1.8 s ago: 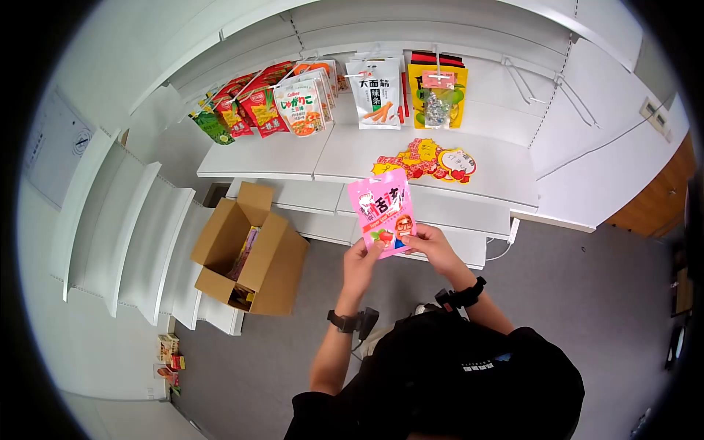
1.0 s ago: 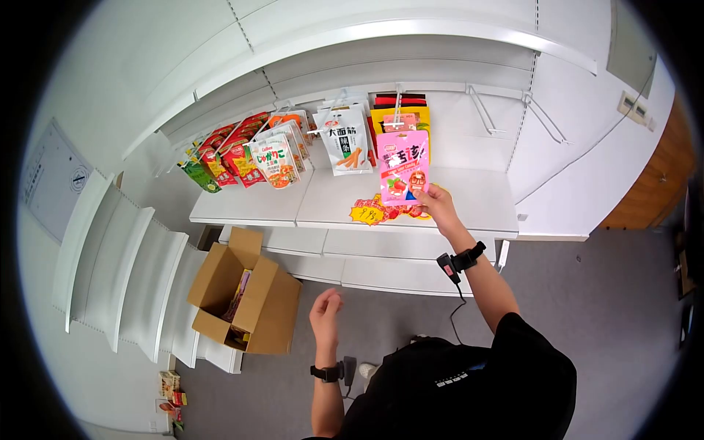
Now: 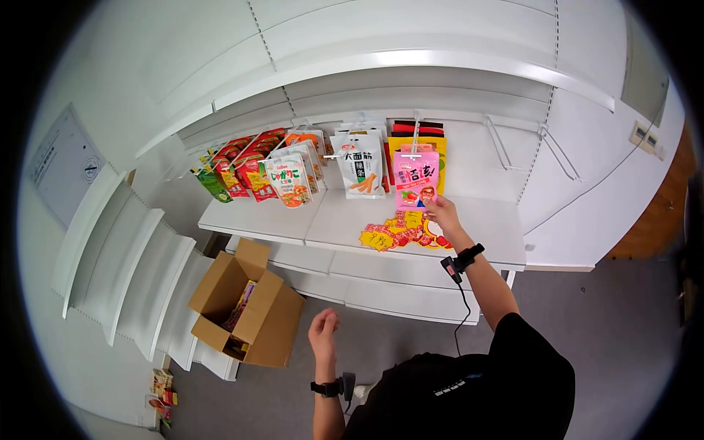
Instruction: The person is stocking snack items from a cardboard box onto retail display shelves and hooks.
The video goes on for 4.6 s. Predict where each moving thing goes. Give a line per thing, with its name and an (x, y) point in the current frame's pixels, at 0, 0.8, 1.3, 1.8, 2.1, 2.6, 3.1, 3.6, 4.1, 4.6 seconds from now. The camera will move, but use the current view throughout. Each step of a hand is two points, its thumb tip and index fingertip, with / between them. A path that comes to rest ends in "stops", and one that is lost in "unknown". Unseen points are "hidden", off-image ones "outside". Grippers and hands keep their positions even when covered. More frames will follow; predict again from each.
left hand: (332, 316)/(331, 310) (294, 328)/(295, 324) (254, 348)/(258, 344) (232, 374)/(235, 371) (217, 370)/(221, 368) (202, 331)/(207, 331) (203, 317)/(207, 317) (193, 301)/(197, 300) (205, 295)/(209, 295) (224, 296)/(229, 299)
right hand: (425, 200)/(424, 200) (423, 232)/(416, 234) (374, 286)/(368, 287) (297, 296)/(295, 300) (269, 294)/(268, 298) (255, 267)/(254, 272) (253, 263)/(252, 268) (242, 257)/(241, 260) (240, 277)/(240, 281) (247, 283)/(250, 289)

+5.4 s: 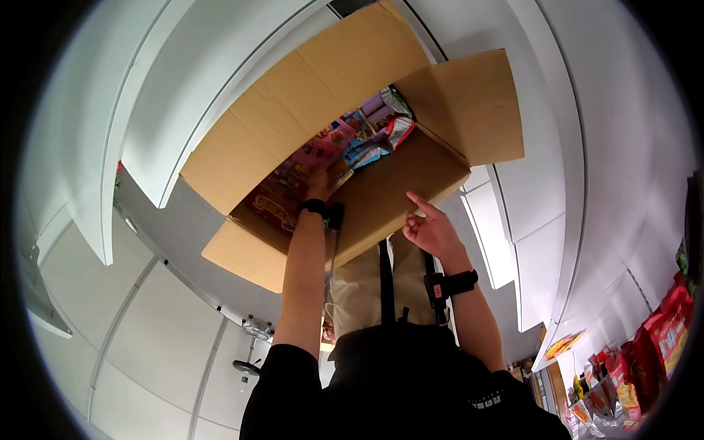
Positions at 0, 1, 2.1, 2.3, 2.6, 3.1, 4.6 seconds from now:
pink candy pouch: (323, 147) (301, 197) outside outside outside outside outside
left hand: (336, 166)/(338, 157) (306, 218)/(305, 215) outside outside outside outside outside
right hand: (422, 202)/(409, 195) (439, 218)/(428, 213) outside/(353, 425) outside outside outside outside

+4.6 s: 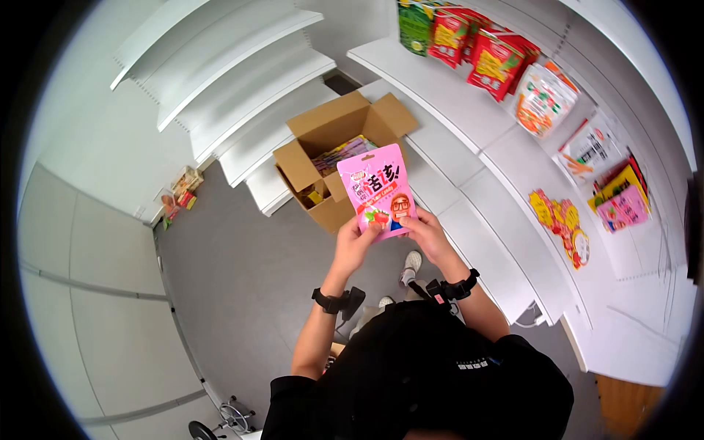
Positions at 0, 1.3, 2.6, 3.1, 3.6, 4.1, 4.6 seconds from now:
pink candy pouch: (377, 192) (616, 244) (623, 215) stops
left hand: (379, 225)/(381, 217) (564, 254)/(563, 247) (537, 248)/(536, 243) (480, 238)/(478, 232) (356, 257)/(359, 253) (309, 277)/(312, 273) (293, 243)/(294, 242)
right hand: (404, 218)/(396, 212) (603, 266)/(599, 259) (613, 236)/(609, 232) (583, 252)/(575, 248) (534, 239)/(524, 238) (474, 208)/(466, 210) (438, 172)/(432, 177)

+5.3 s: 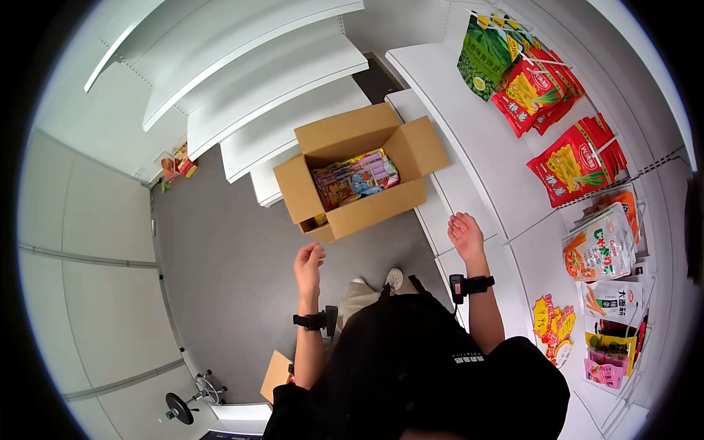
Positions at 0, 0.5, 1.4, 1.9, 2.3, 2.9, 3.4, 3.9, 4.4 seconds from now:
multicolored strip of snack packets: (365, 183) (365, 183) (365, 183) (365, 183) (365, 183) (366, 182) (366, 161) (359, 147) (346, 148)
left hand: (317, 247)/(319, 244) (320, 205)/(323, 207) (352, 176)/(353, 180) (354, 222)/(348, 221) (353, 209)/(344, 211) (354, 203)/(347, 204) (356, 184)/(358, 181) (352, 157)/(351, 152) (343, 144)/(343, 141)
right hand: (467, 213)/(459, 214) (453, 190)/(446, 193) (397, 180)/(389, 188) (391, 176)/(388, 183) (389, 176)/(385, 182) (389, 174)/(386, 184) (388, 175)/(386, 182) (385, 158)/(380, 163) (348, 157)/(345, 153)

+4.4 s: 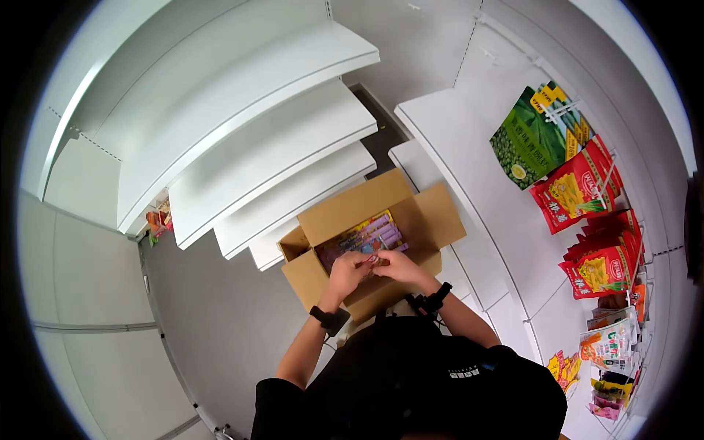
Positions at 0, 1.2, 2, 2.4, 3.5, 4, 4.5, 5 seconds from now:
multicolored strip of snack packets: (371, 256) (397, 289) (441, 374) (440, 390) outside outside outside (557, 419)
left hand: (372, 263)/(371, 258) (394, 292)/(395, 280) (436, 386)/(438, 375) (433, 409)/(436, 397) outside outside outside (509, 428)/(506, 425)
right hand: (375, 270)/(371, 264) (425, 282)/(420, 276) (487, 395)/(480, 388) (495, 424)/(488, 415) outside unknown

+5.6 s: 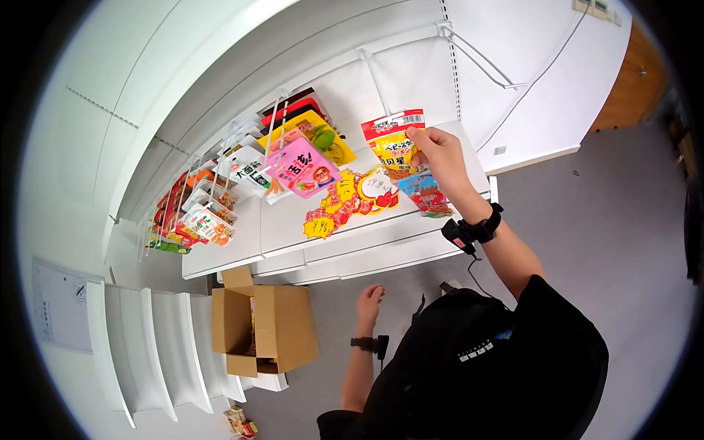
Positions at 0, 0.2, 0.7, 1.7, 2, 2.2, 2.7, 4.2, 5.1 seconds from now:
left hand: (379, 288)/(381, 287) (377, 286)/(380, 285) (380, 287)/(383, 285) (366, 325)/(370, 323) (343, 341)/(348, 338) (336, 352)/(341, 349) (326, 396)/(329, 392) (269, 368)/(273, 365) (238, 361)/(242, 359)
right hand: (409, 131)/(408, 146) (401, 132)/(401, 147) (409, 122)/(408, 136) (450, 155)/(446, 154) (447, 204)/(438, 209) (436, 226)/(428, 232) (347, 282)/(346, 288) (258, 270)/(258, 275) (226, 291)/(227, 296)

